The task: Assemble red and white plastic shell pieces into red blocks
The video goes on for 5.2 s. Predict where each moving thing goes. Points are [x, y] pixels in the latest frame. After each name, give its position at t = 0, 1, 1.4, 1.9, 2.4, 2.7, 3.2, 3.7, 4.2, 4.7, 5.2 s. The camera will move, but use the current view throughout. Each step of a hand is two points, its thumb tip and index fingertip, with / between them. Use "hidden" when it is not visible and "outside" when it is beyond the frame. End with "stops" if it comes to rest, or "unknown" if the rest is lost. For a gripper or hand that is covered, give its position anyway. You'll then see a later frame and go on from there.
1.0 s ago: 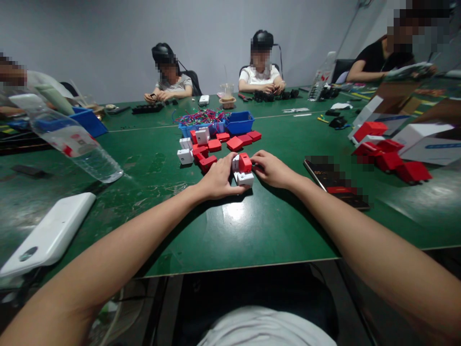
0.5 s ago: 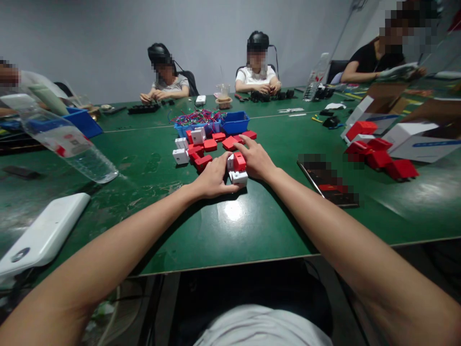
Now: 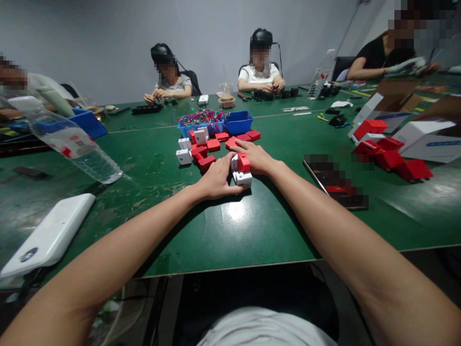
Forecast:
red plastic shell piece: [233, 143] [236, 147] [252, 162] [256, 167] [253, 157] [256, 151] [257, 152] [258, 149] [257, 151] [259, 150] [261, 149]
right hand: [236, 162]/[230, 147] [241, 156]/[239, 153] [254, 171]/[259, 167] [257, 176]/[257, 164] [256, 154]/[257, 155] [267, 144]/[258, 148] [264, 142]/[258, 151] [260, 153]/[263, 147] [260, 154]/[260, 152] [266, 147]/[262, 151] [265, 147]/[263, 150]

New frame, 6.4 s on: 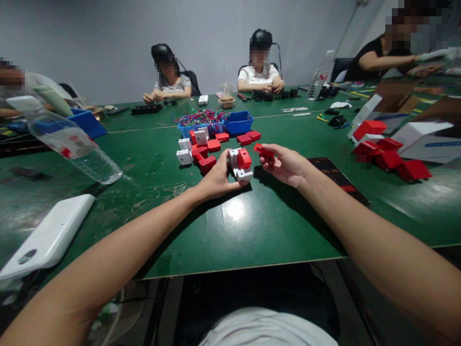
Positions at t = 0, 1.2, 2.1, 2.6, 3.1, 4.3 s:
right hand: [261, 148]/[261, 147] [277, 135]/[259, 150] [276, 139]/[262, 148] [280, 138]/[265, 150] [280, 138]/[264, 149] [264, 150]/[266, 147]

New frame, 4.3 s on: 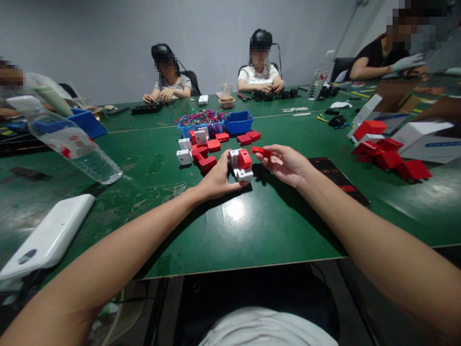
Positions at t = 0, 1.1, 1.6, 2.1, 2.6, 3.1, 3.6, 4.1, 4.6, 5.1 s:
right hand: [264, 150]/[266, 147] [271, 136]/[262, 144] [277, 138]/[263, 145] [282, 136]/[265, 151] [279, 137]/[265, 149] [278, 139]/[264, 147] [278, 139]/[263, 147] [265, 158]/[265, 149] [265, 160]/[266, 149] [264, 162]/[264, 151]

